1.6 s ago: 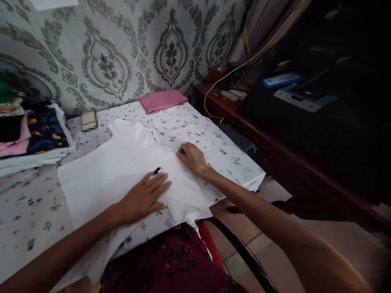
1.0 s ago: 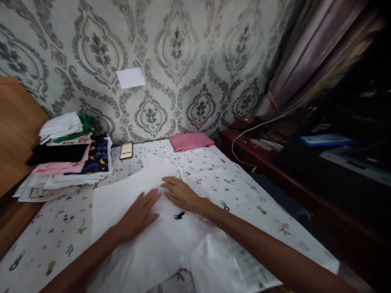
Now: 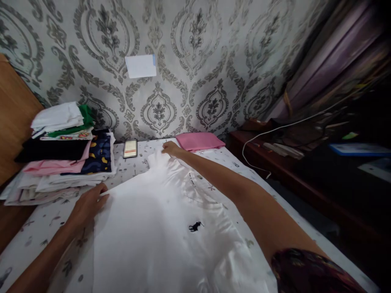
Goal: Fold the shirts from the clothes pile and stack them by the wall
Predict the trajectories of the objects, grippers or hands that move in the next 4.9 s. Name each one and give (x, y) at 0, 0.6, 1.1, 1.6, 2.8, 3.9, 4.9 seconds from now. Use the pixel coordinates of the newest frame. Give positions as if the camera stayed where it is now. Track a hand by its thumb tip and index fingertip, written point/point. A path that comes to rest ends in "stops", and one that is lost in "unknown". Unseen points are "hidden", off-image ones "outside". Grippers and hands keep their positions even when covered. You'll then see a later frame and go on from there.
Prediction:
white shirt with black horse logo: (165, 224) (164, 235) (164, 235) (160, 239) (166, 233) (163, 236) (157, 220)
left hand: (106, 194)/(105, 195) (100, 215)/(106, 212) (95, 217)/(104, 213) (94, 229)/(101, 224) (123, 212)/(125, 194) outside (176, 190)/(173, 188)
right hand: (159, 150)/(160, 148) (191, 186)/(190, 184) (197, 192)/(192, 190) (203, 194)/(195, 197) (165, 186)/(164, 174) outside (232, 214)/(229, 217)

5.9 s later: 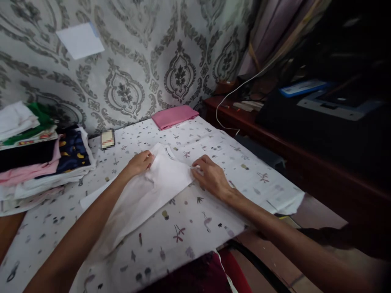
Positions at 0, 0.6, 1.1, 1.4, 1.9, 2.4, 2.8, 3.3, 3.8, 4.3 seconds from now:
white shirt with black horse logo: (144, 191) (140, 191) (137, 193) (137, 190) (136, 190) (138, 190) (138, 190) (138, 190) (136, 189) (150, 178)
left hand: (153, 157)/(152, 162) (130, 191)/(128, 191) (93, 241)/(92, 241) (95, 242)/(94, 242) (88, 242)/(87, 234) (126, 251)/(123, 220) (85, 241)/(90, 211) (93, 199)/(95, 190) (84, 196)/(80, 197) (128, 163)/(125, 167)
right hand: (191, 169)/(190, 168) (149, 178)/(149, 169) (146, 177)/(148, 169) (145, 181)/(147, 169) (148, 176)/(147, 167) (145, 190)/(143, 173) (138, 201)/(134, 185) outside/(88, 256) (96, 260)/(81, 254) (160, 208)/(153, 188)

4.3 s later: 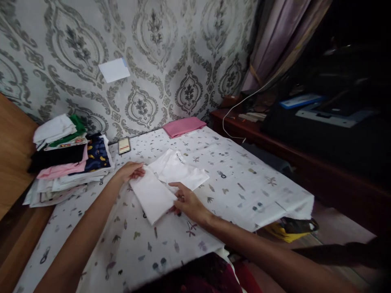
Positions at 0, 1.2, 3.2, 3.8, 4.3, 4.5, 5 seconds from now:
white shirt with black horse logo: (164, 181) (166, 182) (164, 179) (173, 181) (168, 177) (168, 177) (172, 180)
left hand: (146, 164)/(143, 168) (149, 165)/(148, 168) (140, 153)/(142, 157) (164, 164)/(164, 157) (168, 166)/(168, 158) (159, 159)/(158, 153) (165, 188)/(162, 188)
right hand: (175, 204)/(168, 186) (174, 196)/(165, 194) (176, 193)/(176, 191) (197, 181)/(196, 171) (173, 192)/(169, 180) (173, 180)/(171, 178) (155, 167)/(149, 162)

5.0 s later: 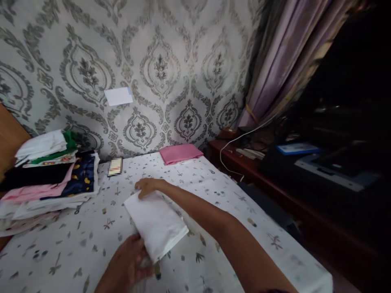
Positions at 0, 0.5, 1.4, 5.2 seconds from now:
white shirt with black horse logo: (156, 221) (166, 199) hidden hidden
white shirt with orange cartoon print: (42, 146) (42, 146) hidden (103, 248)
left hand: (144, 233)/(142, 230) (150, 207)/(150, 203) unknown
right hand: (141, 199)/(136, 191) (176, 172)/(178, 170) unknown

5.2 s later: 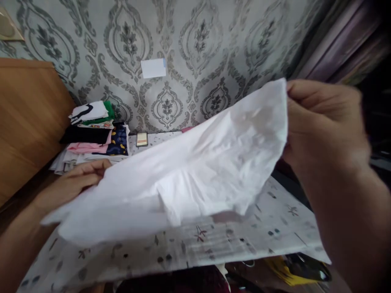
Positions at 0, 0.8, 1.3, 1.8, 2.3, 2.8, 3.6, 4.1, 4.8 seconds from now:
white shirt with orange cartoon print: (180, 175) (163, 210) (162, 196) (162, 196) (164, 195) (164, 200) stops
left hand: (109, 172)/(114, 172) (128, 187)/(133, 186) (129, 162)/(123, 163) (123, 177)/(118, 176) (130, 223)/(126, 224) (118, 226)/(114, 219) (126, 267)/(125, 267) (140, 213)/(144, 197) (143, 183)/(144, 175)
right hand: (253, 96)/(257, 115) (198, 192)/(194, 195) (183, 142)/(184, 143) (216, 180)/(216, 183) (217, 207)/(214, 209) (227, 238)/(228, 235) (191, 260)/(178, 253) (202, 257)/(192, 255) (168, 152)/(163, 147)

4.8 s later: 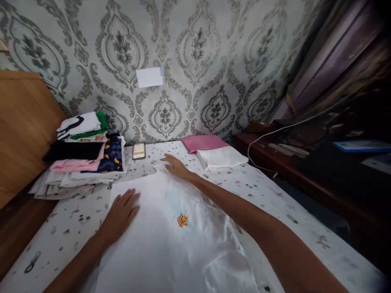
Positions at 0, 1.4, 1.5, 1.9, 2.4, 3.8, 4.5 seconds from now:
white shirt with orange cartoon print: (164, 228) (163, 228) (162, 227) (162, 235) (162, 236) (165, 235) (169, 234)
left hand: (137, 207)/(140, 195) (120, 188)/(121, 189) (119, 191)/(120, 193) (116, 202)/(119, 201) (115, 204)/(119, 203) (153, 183)/(157, 183) (187, 181)/(195, 180)
right hand: (166, 166)/(161, 161) (178, 157)/(181, 154) (183, 161)/(187, 158) (203, 201)/(197, 197) (206, 203)/(199, 199) (202, 175)/(200, 175) (199, 175)/(197, 175)

